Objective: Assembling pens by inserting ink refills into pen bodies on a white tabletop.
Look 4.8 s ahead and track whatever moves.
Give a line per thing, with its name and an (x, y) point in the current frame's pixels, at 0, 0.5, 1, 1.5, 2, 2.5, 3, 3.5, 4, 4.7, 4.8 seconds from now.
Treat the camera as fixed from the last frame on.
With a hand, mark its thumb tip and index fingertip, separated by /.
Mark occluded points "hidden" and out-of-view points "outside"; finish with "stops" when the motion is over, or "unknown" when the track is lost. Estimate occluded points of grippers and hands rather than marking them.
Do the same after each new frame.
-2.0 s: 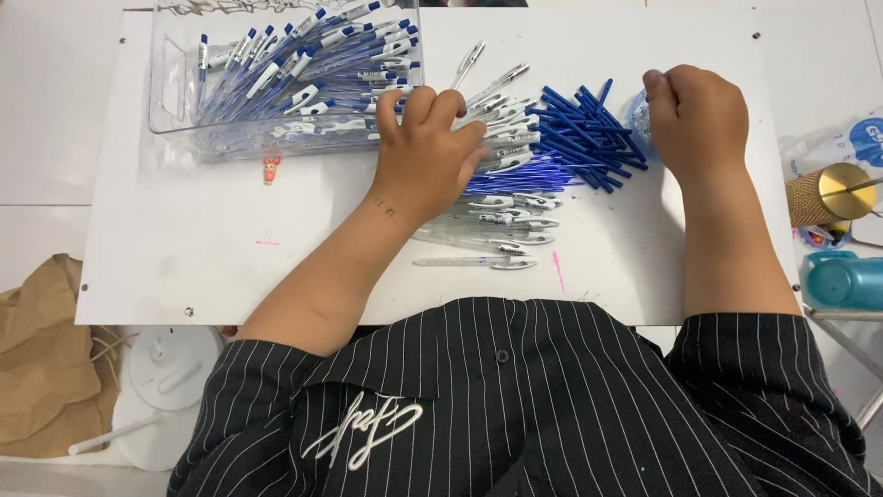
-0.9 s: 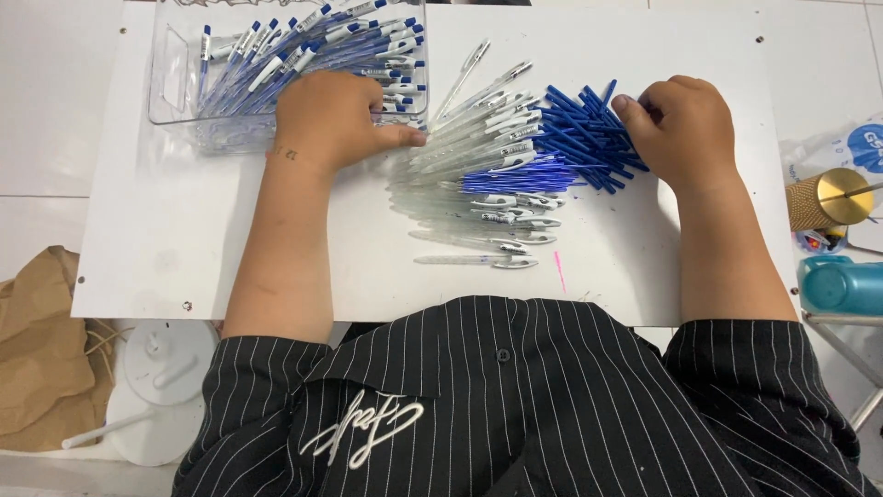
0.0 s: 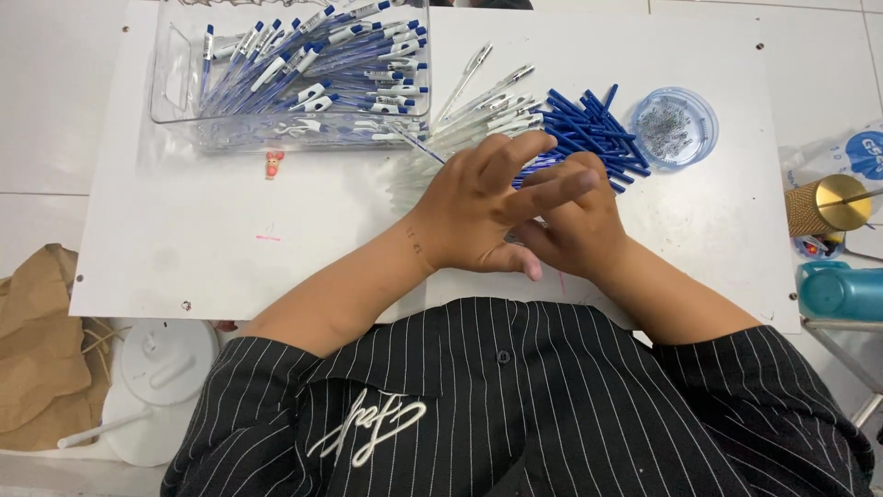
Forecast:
clear pen barrel with white clip: (430, 153) (426, 165) (499, 151) (488, 130) (479, 120) (484, 115) (472, 97) (482, 109) (509, 145) (488, 129) (488, 132)
blue plastic pen tube: hidden hidden hidden (616, 117) (599, 172) (583, 223) stops
blue ink refill: hidden hidden hidden hidden (579, 97) (570, 122) (606, 117) (537, 164) hidden hidden hidden
left hand: (542, 280)/(586, 184) (562, 268)/(593, 183) (491, 152)/(499, 140) (473, 136)/(480, 128) (461, 126)/(466, 116) (463, 133)/(484, 118) (453, 107)/(458, 103) (462, 116)/(474, 105) (498, 127)/(526, 134) (470, 149)/(475, 136) (480, 148)/(476, 136)
right hand: (515, 204)/(520, 191) (516, 209)/(525, 205) (584, 142)/(575, 142) (654, 109)/(640, 129) (631, 129)/(631, 143) (604, 131)/(593, 127) (668, 125)/(645, 127) (571, 164)/(568, 156) (568, 135)/(544, 162) (660, 92)/(655, 100) (658, 97)/(652, 104)

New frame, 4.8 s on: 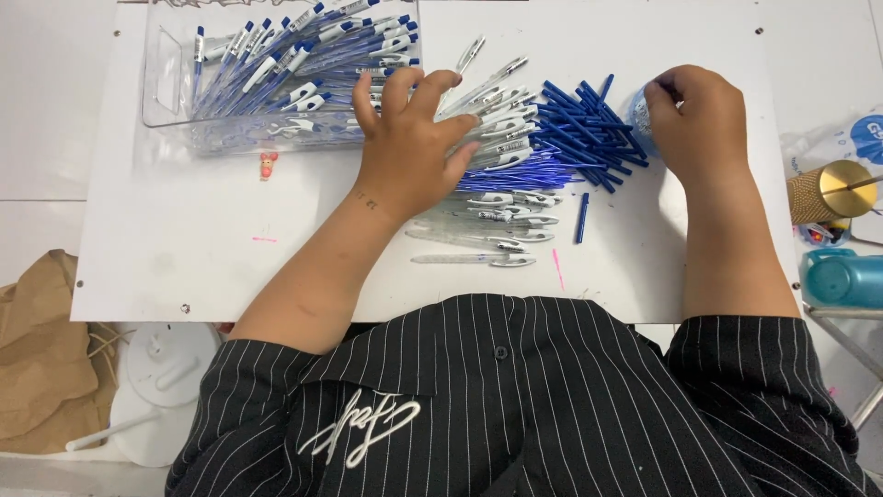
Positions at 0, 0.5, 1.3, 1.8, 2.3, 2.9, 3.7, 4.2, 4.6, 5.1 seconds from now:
blue plastic pen tube: (582, 218) (582, 218) (591, 195) stops
clear pen barrel with white clip: hidden hidden hidden (360, 67) (495, 165) (499, 162) (466, 111) (473, 116) (475, 114) (447, 94)
blue plastic pen tube: hidden hidden hidden hidden hidden hidden (641, 80) (577, 126) hidden hidden
blue ink refill: hidden hidden hidden hidden hidden hidden hidden hidden (553, 120) (572, 124)
left hand: (475, 145)/(471, 133) (368, 49)/(334, 110) (397, 90)/(332, 126) (388, 64)/(366, 75) (495, 167)/(507, 157) (489, 165)/(503, 156) (448, 111)/(459, 101) (464, 116)/(478, 112) (457, 110)/(472, 105) (439, 93)/(449, 85)
right hand: (655, 88)/(650, 95) (591, 184)/(611, 174) (578, 175)/(617, 186) (594, 144)/(603, 144) (561, 164)/(558, 154) (570, 152)/(567, 154) (686, 74)/(683, 77) (584, 140)/(583, 119) (593, 128)/(583, 118) (619, 119)/(606, 113)

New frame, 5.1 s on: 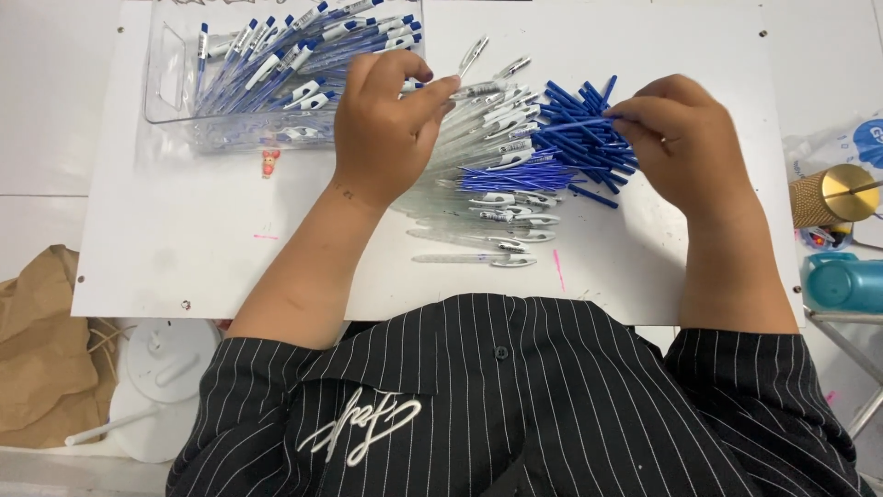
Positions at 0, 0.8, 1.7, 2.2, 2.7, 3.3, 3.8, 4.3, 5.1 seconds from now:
clear pen barrel with white clip: (453, 92) (492, 137) hidden hidden hidden hidden hidden hidden hidden
clear pen barrel with white clip: hidden hidden hidden hidden (433, 140) (468, 168) (502, 148) (502, 131) (458, 88)
blue plastic pen tube: hidden hidden hidden hidden hidden hidden hidden (599, 123) (680, 87)
left hand: (444, 92)/(454, 84) (488, 143)/(492, 130) (411, 83)/(350, 130) (419, 96)/(356, 125) (487, 136)/(433, 141) (505, 166)/(509, 164) (493, 155)/(485, 151) (491, 143)/(480, 144) (470, 113)/(449, 119)
right hand: (624, 120)/(610, 114) (600, 126)/(598, 120) (648, 101)/(666, 138) (647, 96)/(674, 133) (599, 125)/(597, 125) (539, 178)/(528, 170) (584, 145)/(569, 150) (649, 111)/(634, 144) (727, 83)/(714, 108)

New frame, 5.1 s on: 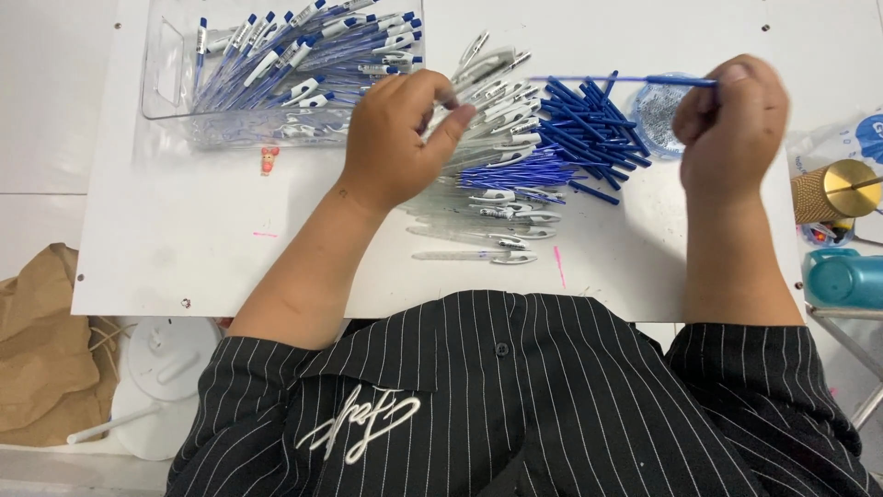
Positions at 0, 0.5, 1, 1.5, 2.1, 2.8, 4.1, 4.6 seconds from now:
clear pen barrel with white clip: (458, 83) (490, 150) (491, 157) (506, 152) (505, 157) (496, 142) hidden hidden
blue plastic pen tube: (682, 81) (623, 113) (598, 126) hidden hidden hidden hidden hidden
bunch of blue and white pens: (306, 57) (306, 57) (306, 57) (306, 57) (306, 57) (306, 57) (318, 61) (361, 68)
left hand: (469, 108)/(449, 115) (482, 153)/(463, 169) (498, 174)/(478, 160) (494, 148)/(528, 144) (513, 151)/(518, 167) (481, 126)/(513, 137) (298, 49)/(246, 39) (388, 108)/(369, 58)
right hand: (728, 77)/(716, 103) (658, 105)/(653, 131) (605, 128)/(601, 124) (570, 132)/(543, 151) (553, 139)/(543, 174) (548, 150)/(547, 162) (674, 89)/(685, 90) (655, 91)/(664, 96)

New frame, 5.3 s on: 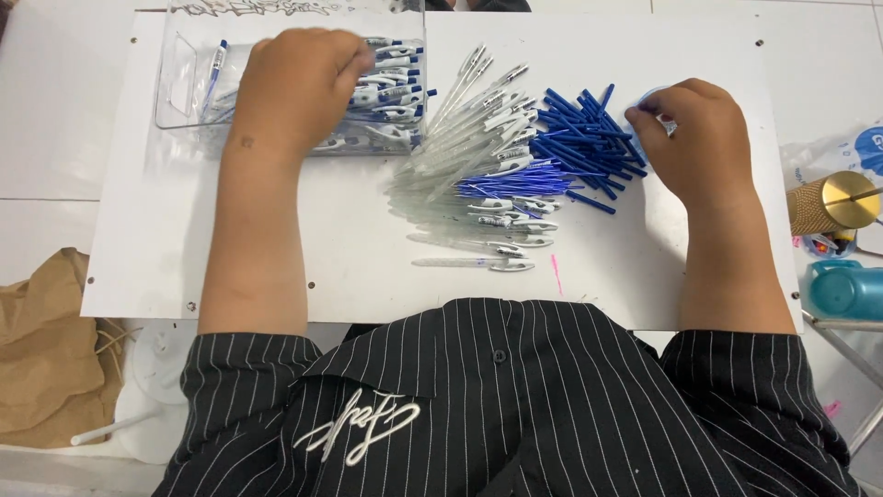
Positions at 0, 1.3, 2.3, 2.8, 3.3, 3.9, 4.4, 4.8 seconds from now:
clear pen barrel with white clip: hidden (498, 134) (484, 121) (495, 143) (486, 135) (467, 108) (435, 83) (437, 83)
blue plastic pen tube: hidden (564, 130) (593, 107) hidden hidden hidden hidden hidden
blue ink refill: hidden hidden hidden hidden hidden (541, 125) (546, 103) (539, 134)
left hand: (352, 61)/(356, 82) (481, 143)/(497, 129) (472, 132)/(475, 125) (482, 135)/(496, 130) (475, 118)/(497, 131) (424, 103)/(470, 100) (395, 86)/(435, 73) (399, 84)/(438, 72)
right hand: (635, 114)/(639, 111) (570, 135)/(572, 132) (650, 106)/(650, 126) (608, 101)/(591, 119) (537, 158)/(533, 139) (570, 137)/(563, 133) (598, 125)/(584, 116) (578, 135)/(562, 128)

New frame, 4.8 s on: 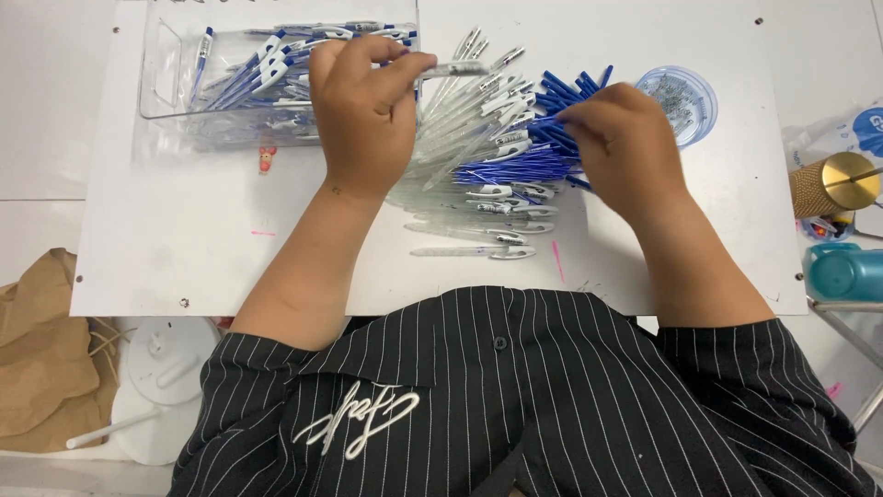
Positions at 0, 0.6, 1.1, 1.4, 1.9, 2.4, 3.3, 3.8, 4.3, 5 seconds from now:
clear pen barrel with white clip: (430, 69) (482, 113) (470, 119) hidden hidden hidden hidden hidden hidden hidden
clear pen barrel with white clip: hidden hidden hidden hidden hidden hidden (485, 144) (484, 141) (469, 113) (468, 108)
blue plastic pen tube: hidden hidden hidden hidden hidden hidden (532, 141) (537, 139) (628, 89) (598, 113)
left hand: (391, 71)/(431, 58) (442, 105)/(483, 104) (468, 135)/(468, 121) (467, 104)/(443, 87) (397, 80)/(369, 104) (396, 69)/(344, 109) (493, 145)/(486, 142) (466, 149)/(488, 139) (446, 128)/(464, 115) (450, 124)/(463, 112)
right hand: (575, 122)/(559, 115) (539, 143)/(543, 112) (623, 87)/(627, 92) (672, 74)/(673, 80) (661, 87)/(668, 97) (657, 73)/(682, 68) (541, 143)/(533, 135) (552, 137)/(542, 138) (669, 91)/(664, 112) (612, 125)/(627, 143)

